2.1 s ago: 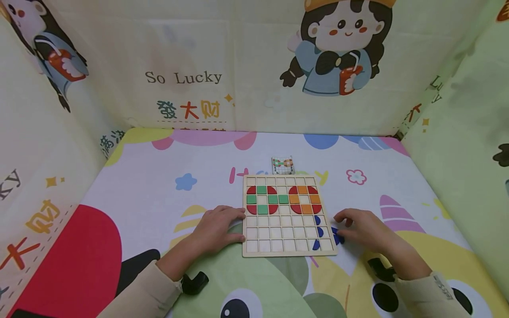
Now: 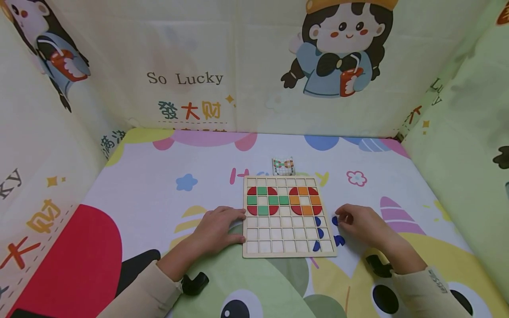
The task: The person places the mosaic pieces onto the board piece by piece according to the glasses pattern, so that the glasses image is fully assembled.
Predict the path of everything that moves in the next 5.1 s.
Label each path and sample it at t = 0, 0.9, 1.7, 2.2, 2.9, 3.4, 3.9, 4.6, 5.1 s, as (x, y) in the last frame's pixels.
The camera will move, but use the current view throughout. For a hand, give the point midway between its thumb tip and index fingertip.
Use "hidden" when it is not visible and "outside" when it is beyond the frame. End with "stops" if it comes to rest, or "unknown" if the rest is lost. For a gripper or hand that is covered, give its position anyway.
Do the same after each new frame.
blue semicircle mosaic piece: (336, 220) (334, 219) (320, 211) (297, 211) (264, 216) (256, 221) stops
right hand: (338, 223) (334, 223) (321, 215) (299, 215) (262, 221) (253, 226) (252, 227) (251, 226) (260, 224)

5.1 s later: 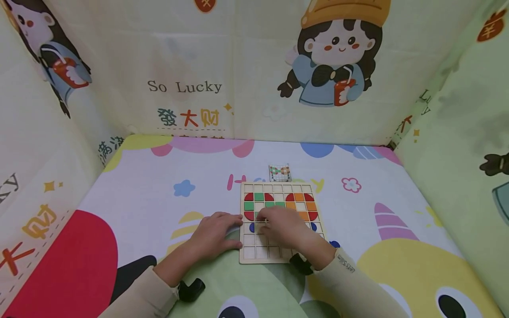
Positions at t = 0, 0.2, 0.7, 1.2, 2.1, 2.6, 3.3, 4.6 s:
blue semicircle mosaic piece: (337, 245) (337, 245) (337, 245) (337, 245) (336, 237) (335, 231) (329, 226) (329, 221)
right hand: (257, 229) (270, 226) (306, 220) (330, 230) (338, 242) (338, 236) (331, 228) (330, 225)

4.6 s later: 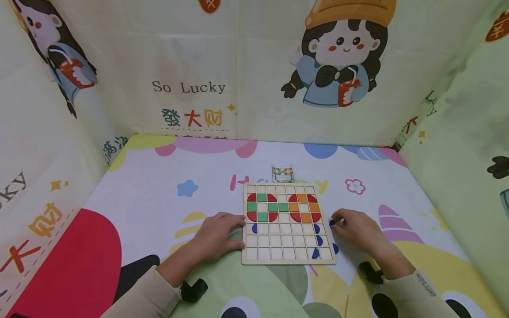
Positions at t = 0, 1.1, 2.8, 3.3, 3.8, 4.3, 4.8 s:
blue semicircle mosaic piece: (332, 223) (298, 220) (254, 239) stops
right hand: (333, 227) (299, 225) (251, 243) (251, 243) (255, 240) (290, 226) (328, 223)

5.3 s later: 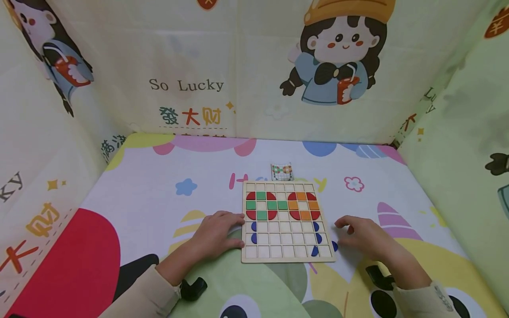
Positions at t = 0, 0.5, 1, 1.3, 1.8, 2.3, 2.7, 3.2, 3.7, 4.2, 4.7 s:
blue semicircle mosaic piece: (335, 246) (335, 246) (334, 232) (336, 229) (334, 228) (334, 226) (334, 224) (317, 225) (294, 230) (271, 242) (263, 249)
right hand: (338, 238) (335, 242) (332, 236) (334, 233) (338, 233) (336, 231) (337, 228) (319, 230) (297, 235) (273, 247) (263, 253)

